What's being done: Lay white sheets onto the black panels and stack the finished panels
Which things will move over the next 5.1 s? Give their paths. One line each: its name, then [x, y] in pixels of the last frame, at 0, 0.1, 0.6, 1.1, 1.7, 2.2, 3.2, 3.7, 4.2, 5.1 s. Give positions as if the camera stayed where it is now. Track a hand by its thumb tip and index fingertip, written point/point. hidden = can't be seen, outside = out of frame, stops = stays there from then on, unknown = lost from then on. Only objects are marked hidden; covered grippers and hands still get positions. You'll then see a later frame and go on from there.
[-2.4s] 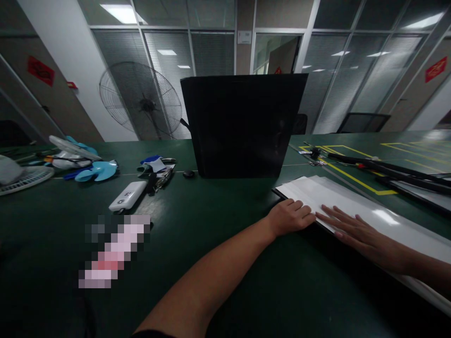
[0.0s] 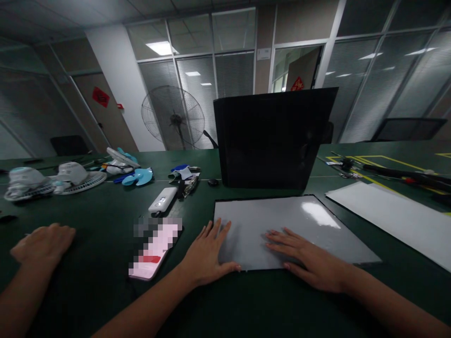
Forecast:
frosted white sheet: [398, 214] [398, 214] [398, 214] outside [326, 243] [293, 238] [285, 234] [285, 234] hidden hidden
frosted white sheet: hidden hidden hidden hidden outside outside outside outside [327, 246] [290, 234]
left hand: [241, 270]/[230, 224] [241, 272]/[233, 229] [236, 253]/[225, 224] [233, 247]/[225, 225] [227, 233]/[221, 220] [226, 238]/[221, 222] [231, 246]/[227, 227] [230, 245]/[227, 227] [230, 237]/[224, 221] [226, 246]/[229, 232]
right hand: [288, 266]/[268, 245] [297, 242]/[282, 223] [335, 214]/[337, 210] [367, 219]/[360, 218] [295, 265]/[281, 255] [303, 280]/[284, 246] [367, 215]/[373, 207] [383, 218]/[381, 222] [291, 274]/[282, 259] [315, 278]/[290, 245]

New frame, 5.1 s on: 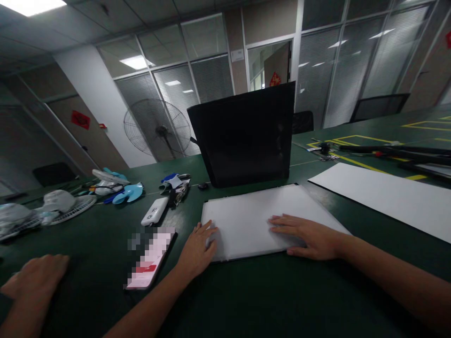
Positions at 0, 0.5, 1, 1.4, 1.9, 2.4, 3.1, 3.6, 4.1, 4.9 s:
black panel: hidden hidden hidden hidden hidden hidden hidden [277, 241] [325, 251] [349, 238]
opaque white sheet: [388, 194] [388, 194] [397, 209] [284, 219] [270, 219] [263, 218] [258, 210] [286, 214] [373, 222] [382, 186]
left hand: [214, 243]/[218, 230] [217, 242]/[217, 229] [217, 241]/[217, 229] [220, 240]/[214, 224] [210, 235]/[211, 225] [216, 243]/[214, 229] [232, 256]/[238, 236] [223, 246]/[233, 240] [292, 240]/[299, 235] [312, 229]/[318, 223]
right hand: [292, 255]/[271, 231] [336, 193]/[345, 186] [329, 196]/[330, 199] [273, 255]/[264, 249] [287, 262]/[267, 229] [290, 252]/[276, 237] [299, 246]/[283, 239] [334, 269]/[305, 254] [357, 269]/[329, 239] [353, 206]/[341, 197]

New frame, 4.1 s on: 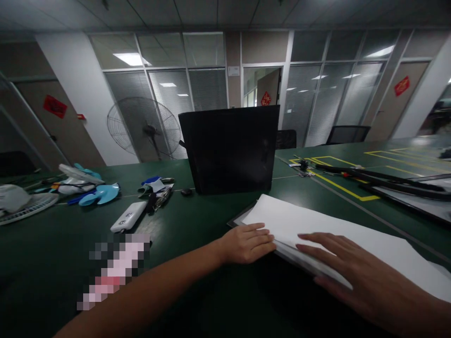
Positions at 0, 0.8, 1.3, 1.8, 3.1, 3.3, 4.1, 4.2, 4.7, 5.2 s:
black panel: [296, 263] [320, 252] [269, 250] [252, 226] [251, 250] stops
frosted white sheet: hidden hidden hidden hidden hidden hidden [328, 204] [328, 204] [328, 204] [352, 218]
frosted white sheet: [247, 232] [247, 232] [247, 232] [247, 232] [347, 206] [347, 206] [247, 224] [247, 224] [243, 222] [243, 222]
opaque white sheet: [335, 237] [347, 204] [331, 203] [312, 203] [241, 223] [241, 223] hidden hidden hidden hidden
left hand: [268, 252]/[274, 247] [287, 241]/[293, 236] [214, 273]/[234, 262] [212, 268]/[215, 253] [205, 263]/[213, 246] [205, 263]/[213, 246] [199, 253]/[195, 235] [199, 253]/[196, 236] [197, 245]/[195, 235] [207, 257]/[201, 234]
right hand: [320, 281]/[299, 252] [323, 221]/[315, 212] unknown

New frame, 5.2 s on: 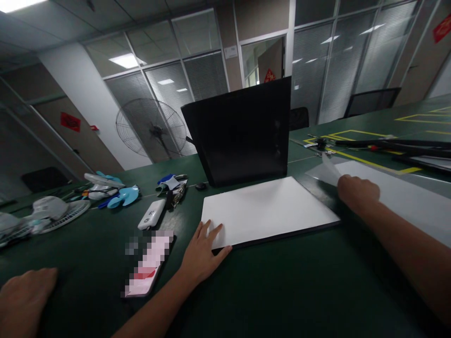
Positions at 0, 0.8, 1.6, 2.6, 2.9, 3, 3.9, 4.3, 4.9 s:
black panel: [275, 238] hidden hidden hidden hidden hidden [259, 227] [268, 248] [322, 258]
glossy translucent sheet: hidden [381, 186] hidden [265, 209] [264, 211] [263, 212] [256, 203] [286, 219] [364, 236]
frosted white sheet: [395, 195] [271, 209] [263, 212] hidden hidden hidden hidden hidden hidden
left hand: [230, 248]/[221, 225] [215, 236]/[211, 219] [227, 244]/[215, 229] [216, 237]/[216, 227] [208, 238]/[215, 227] [208, 237]/[214, 226] [226, 243]/[231, 228] [225, 247]/[234, 244] [280, 237]/[285, 235]
right hand: [338, 184]/[338, 186] [270, 224]/[261, 214] unknown

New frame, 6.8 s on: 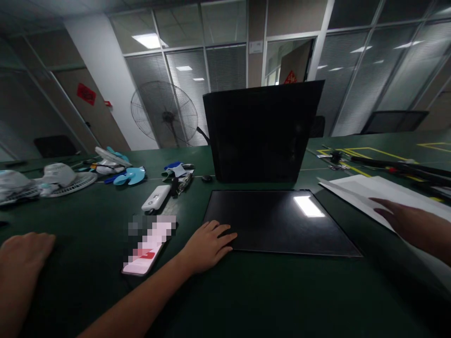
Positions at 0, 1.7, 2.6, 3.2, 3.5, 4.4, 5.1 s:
frosted white sheet: hidden [369, 197] [274, 220] [277, 219] [277, 219] hidden hidden
frosted white sheet: hidden hidden [367, 199] [384, 199] [353, 227] [280, 223] [280, 223]
opaque white sheet: hidden hidden hidden hidden [382, 204] [387, 201] [312, 231]
left hand: [231, 248]/[238, 236] [233, 253]/[223, 227] [222, 237]/[221, 225] [226, 245]/[226, 228] [224, 237]/[223, 223] [219, 237]/[223, 225] [220, 229]/[216, 216]

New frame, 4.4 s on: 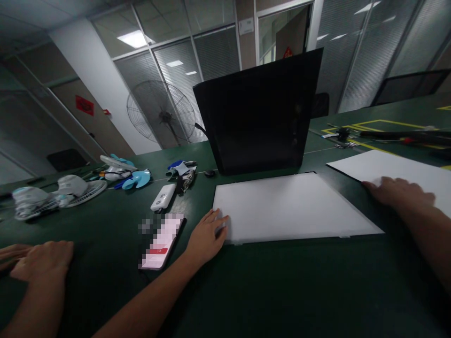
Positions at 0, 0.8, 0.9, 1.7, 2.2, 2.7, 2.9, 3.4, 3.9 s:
opaque white sheet: [402, 175] [318, 214] [301, 210] [286, 205] [281, 205] [282, 201] [278, 199] [276, 201] [328, 215]
left hand: [226, 228]/[229, 216] [225, 221]/[221, 209] [227, 225]/[221, 209] [239, 247]/[234, 217] [238, 243]/[234, 218] [237, 242]/[233, 213] [236, 240]/[239, 216] [226, 231]/[233, 229] [236, 235]/[246, 233]
right hand: [367, 180]/[383, 183] [275, 232]/[271, 229] [268, 240]/[261, 233] [273, 243]/[257, 233] [277, 241]/[265, 226] [285, 239]/[275, 234] [288, 238]/[275, 232] [281, 238]/[270, 232] [309, 255]/[301, 252]

